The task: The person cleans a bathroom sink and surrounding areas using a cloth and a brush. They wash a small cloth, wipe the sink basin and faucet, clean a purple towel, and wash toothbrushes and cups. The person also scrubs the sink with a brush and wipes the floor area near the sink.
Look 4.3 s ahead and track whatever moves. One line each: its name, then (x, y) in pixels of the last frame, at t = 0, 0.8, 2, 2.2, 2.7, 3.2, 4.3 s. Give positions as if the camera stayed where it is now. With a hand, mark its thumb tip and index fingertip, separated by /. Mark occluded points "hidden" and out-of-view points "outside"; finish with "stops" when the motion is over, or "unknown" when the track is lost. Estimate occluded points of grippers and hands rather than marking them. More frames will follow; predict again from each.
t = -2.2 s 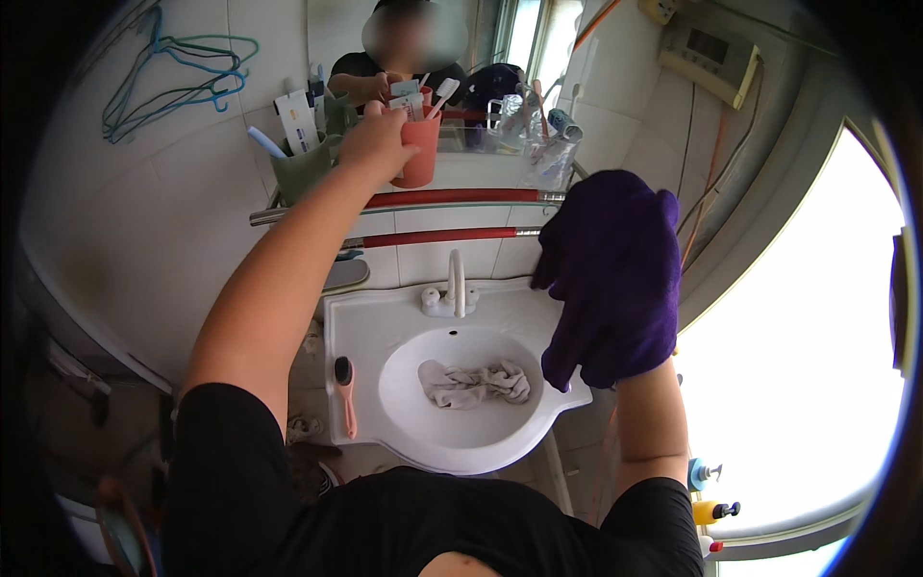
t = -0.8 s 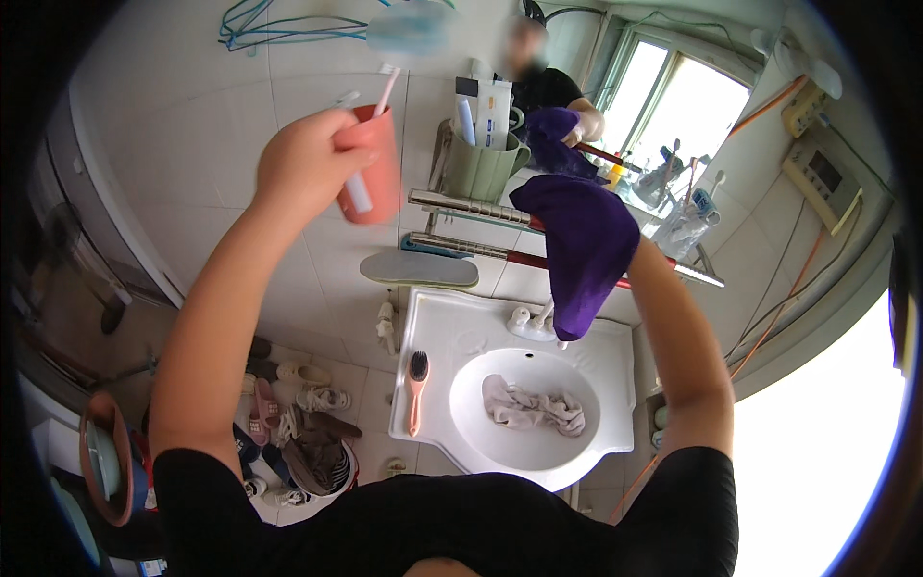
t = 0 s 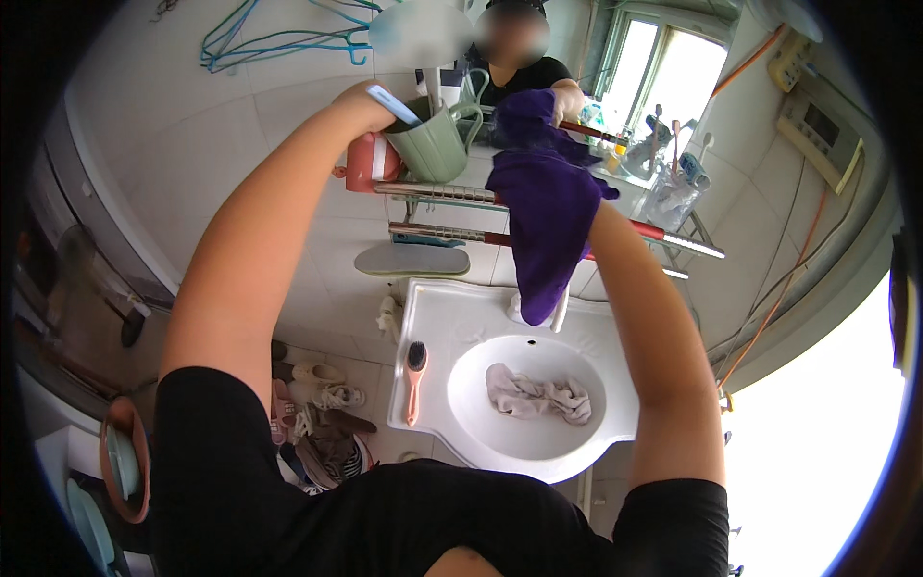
purple towel: (548, 216) (482, 206) (624, 243) (704, 269) (703, 345) (710, 382) (702, 410)
pink mug with toothbrush and toothpaste: (371, 162) (256, 225) (458, 147) (467, 162) (466, 163) (473, 143) (473, 143)
green mug: (428, 144) (296, 202) (520, 133) (529, 157) (528, 156) (529, 159) (546, 164)
light blue toothbrush: (394, 105) (214, 186) (467, 94) (490, 126) (545, 152) (570, 122) (601, 187)
white and orange toothpaste tube: (433, 87) (251, 153) (502, 82) (522, 116) (572, 149) hidden hidden
left hand: (393, 114)/(386, 123) (277, 170)/(272, 146) (492, 93)/(490, 82) (501, 116)/(490, 111) (514, 119)/(525, 120) (547, 54)/(540, 46) (551, 169)/(558, 157)
right hand: (517, 202)/(508, 191) (443, 224)/(435, 219) (621, 206)/(625, 187) (695, 245)/(703, 214) (717, 319)/(728, 292) (734, 363)/(737, 341) (700, 392)/(719, 371)

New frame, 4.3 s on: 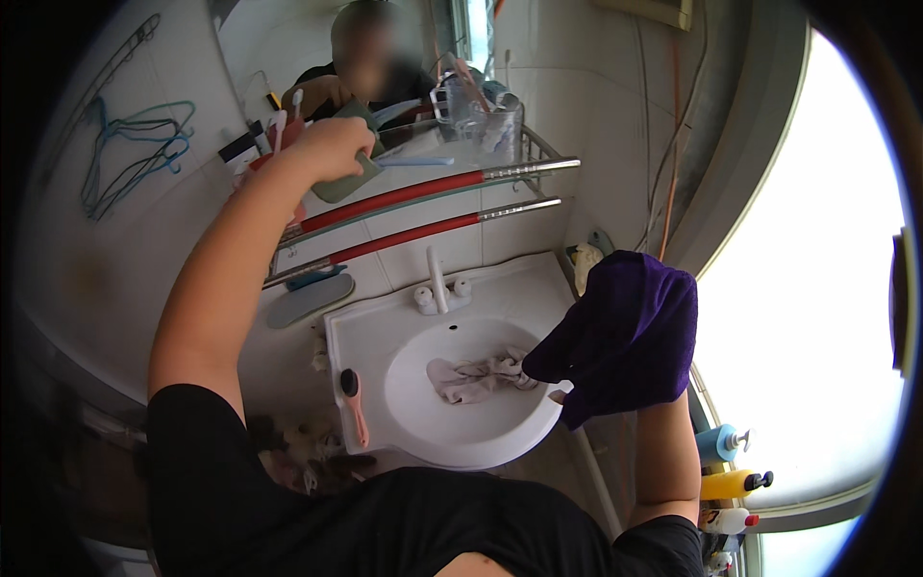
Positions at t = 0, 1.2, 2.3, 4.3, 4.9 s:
purple towel: (623, 335) (629, 326) (434, 147) (415, 57) outside
green mug: (346, 170) (319, 164) stops
clear cup with toothbrushes and toothpaste: (500, 133) (488, 132) (292, 360) (325, 394) (312, 384)
light blue toothbrush: (411, 162) (338, 117) (338, 117) (338, 117) hidden
left hand: (356, 171)/(359, 156) (461, 114)/(458, 128) (246, 384)/(256, 397) (280, 413)/(283, 425) (265, 409)/(270, 419)
right hand: (612, 316)/(624, 285) (619, 294)/(626, 266) (402, 151)/(393, 137) (385, 53)/(373, 22) outside

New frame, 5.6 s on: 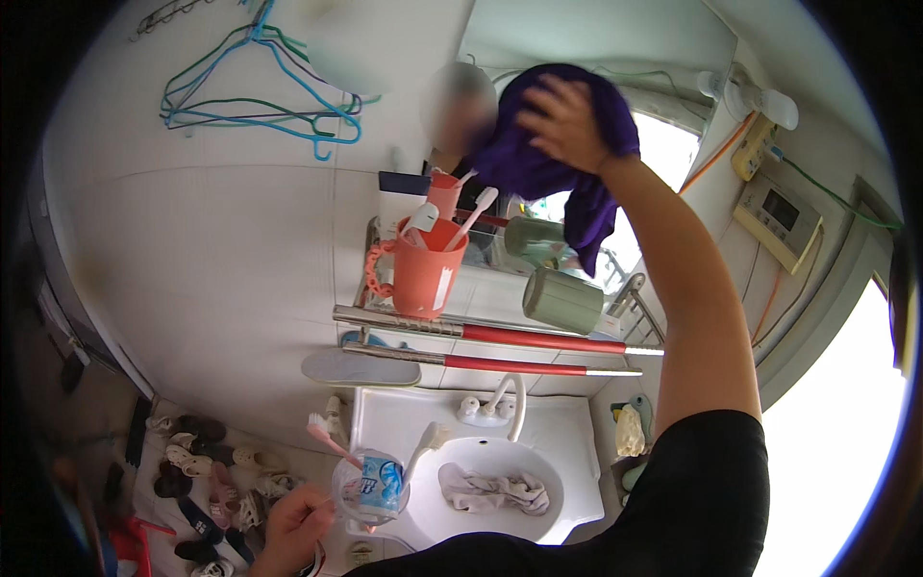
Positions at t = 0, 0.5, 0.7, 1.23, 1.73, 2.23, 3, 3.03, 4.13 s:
purple towel: (565, 144) (643, 257) (688, 317) (582, 372) (633, 372) (630, 381) (626, 465) (618, 480) (659, 356)
green mug: (562, 300) (562, 300) (562, 300) (564, 300) (583, 299) (568, 296) stops
clear cup with toothbrushes and toothpaste: (371, 486) (373, 501) (382, 501) (474, 327) (508, 252) (499, 268) (508, 286) stops
light blue toothbrush: hidden hidden hidden hidden hidden hidden (573, 369) (571, 367) (524, 475)
left hand: (324, 507)/(325, 517) (325, 524)/(322, 536) (332, 523)/(327, 535) (413, 357)/(420, 365) (504, 253)/(501, 269) (507, 313)/(490, 281) (567, 390)/(551, 379) (571, 389)/(555, 381) (484, 476)/(504, 479)
right hand: (539, 136)/(524, 114) (640, 235)/(644, 224) (668, 262)/(674, 256) (575, 310)/(579, 311) (612, 303)/(616, 292) (630, 304)/(632, 271) (646, 415)/(639, 411) (644, 427)/(637, 422) (657, 284)/(662, 273)

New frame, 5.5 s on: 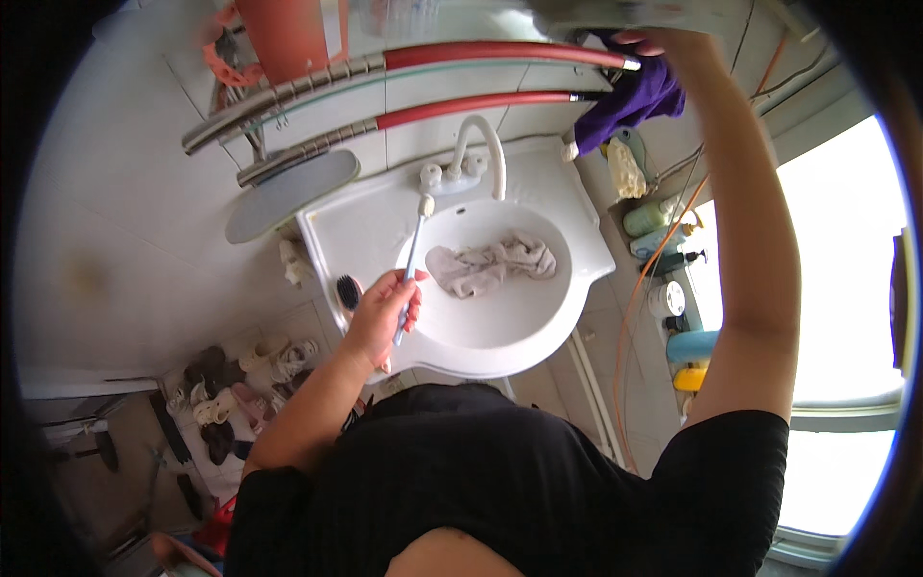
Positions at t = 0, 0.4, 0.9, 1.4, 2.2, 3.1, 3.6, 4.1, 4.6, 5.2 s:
green mug: (577, 14) (531, 266) (478, 285) (478, 285) (478, 285) (464, 279) (461, 252) (471, 261) (464, 254) (464, 247)
light blue toothbrush: (411, 268) (421, 270) (446, 258) (460, 268) (450, 274) (433, 304) (428, 248) (438, 278) (434, 289) (422, 266)
white and orange toothpaste tube: hidden (572, 258) (488, 306) (488, 306) (488, 306) (477, 313) (470, 289) (493, 279) (494, 240) (483, 198)
white faucet knob: (475, 166) (475, 166) (475, 166) (455, 163) stops
left hand: (392, 285)/(404, 282) (425, 273)/(433, 269) (447, 251)/(452, 248) (455, 261)/(466, 262) (451, 270)/(458, 273) (458, 266)/(443, 268) (447, 235)/(444, 246) (444, 234)/(448, 242) (433, 244)/(435, 255) (439, 235)/(430, 242)
right hand: (598, 0)/outside (571, 259)/(562, 248) (480, 230)/(485, 228) (442, 164)/(451, 157) (447, 228)/(441, 236) (473, 275)/(476, 266) (487, 253)/(479, 241) (479, 234)/(459, 261) (478, 247)/(474, 241) (473, 217)/(461, 227)

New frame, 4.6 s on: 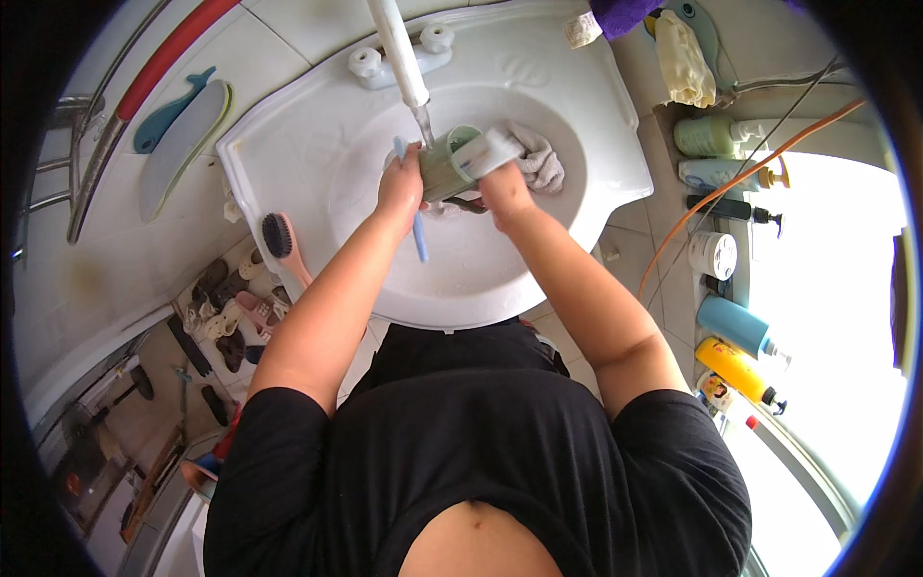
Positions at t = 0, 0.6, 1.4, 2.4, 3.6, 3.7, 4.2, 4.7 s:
green mug: (450, 166) (440, 162) (439, 176) (431, 156) (442, 163) (441, 161) (421, 184) (440, 163)
light blue toothbrush: (412, 206) (389, 182) (395, 161) (383, 147) (389, 202) (391, 204) (383, 213) (400, 198)
white and orange toothpaste tube: (487, 154) (459, 95) (468, 107) (473, 131) (482, 155) (482, 153) (575, 82) (577, 106)
left hand: (411, 148)/(420, 159) (410, 141)/(407, 146) (425, 157)/(413, 146) (399, 135)/(408, 147) (432, 185)/(421, 184) (433, 187)/(424, 185) (391, 167)/(390, 174) (383, 147)/(398, 165)
right hand: (471, 157)/(471, 145) (452, 121)/(448, 127) (460, 122)/(449, 135) (433, 152)/(460, 156) (448, 193)/(475, 142) (447, 190)/(473, 147) (561, 111)/(597, 81) (445, 242)/(417, 234)

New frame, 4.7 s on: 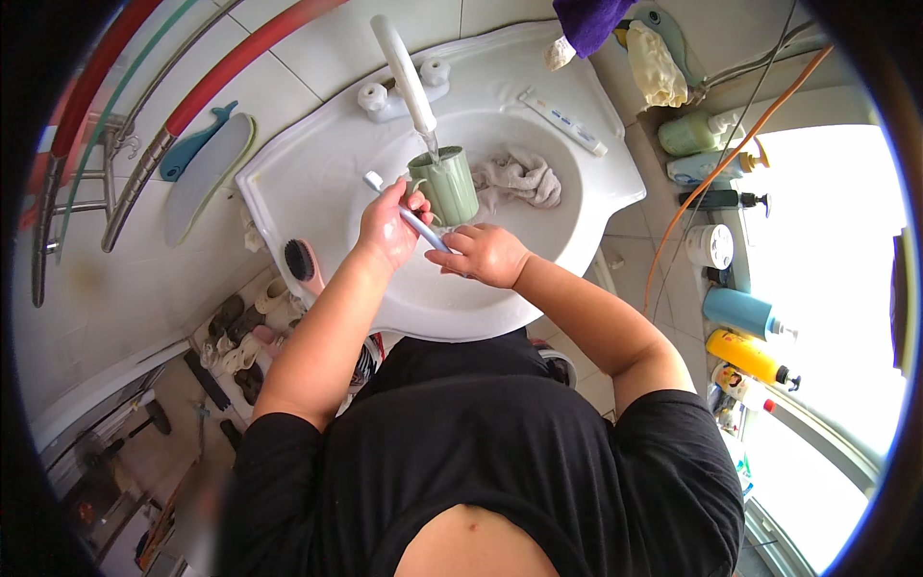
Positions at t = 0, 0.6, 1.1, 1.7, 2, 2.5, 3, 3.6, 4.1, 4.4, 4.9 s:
green mug: (446, 185) (436, 190) (433, 192) (431, 191) (421, 178) (422, 169) (462, 207) (435, 206) (421, 202) (433, 187) (370, 185)
light blue toothbrush: (412, 219) (478, 178) (466, 185) (472, 193) (476, 191) (477, 170) (481, 149) (458, 167) (443, 150) (452, 138) (454, 188)
white and orange toothpaste tube: (562, 121) (562, 121) (562, 121) (562, 121) (562, 121) (562, 121) (562, 121) (544, 109) (478, 158) (468, 155) (471, 197)
left hand: (394, 174)/(408, 190) (409, 196)/(403, 196) (405, 199)/(396, 200) (409, 201)/(400, 200) (427, 213)/(421, 213) (425, 188)/(415, 190) (435, 191)/(436, 191) (406, 215)/(407, 210) (403, 214)/(400, 210) (416, 198)/(410, 191) (397, 234)/(397, 233)
right hand: (457, 257)/(431, 251) (482, 170)/(481, 177) (472, 168)/(472, 177) (475, 184)/(475, 193) (472, 177)/(462, 186) (468, 156)/(449, 152) (460, 165)/(464, 167) (544, 135)/(560, 109) (479, 140)/(468, 138) (448, 152)/(445, 148) (459, 173)/(443, 179)

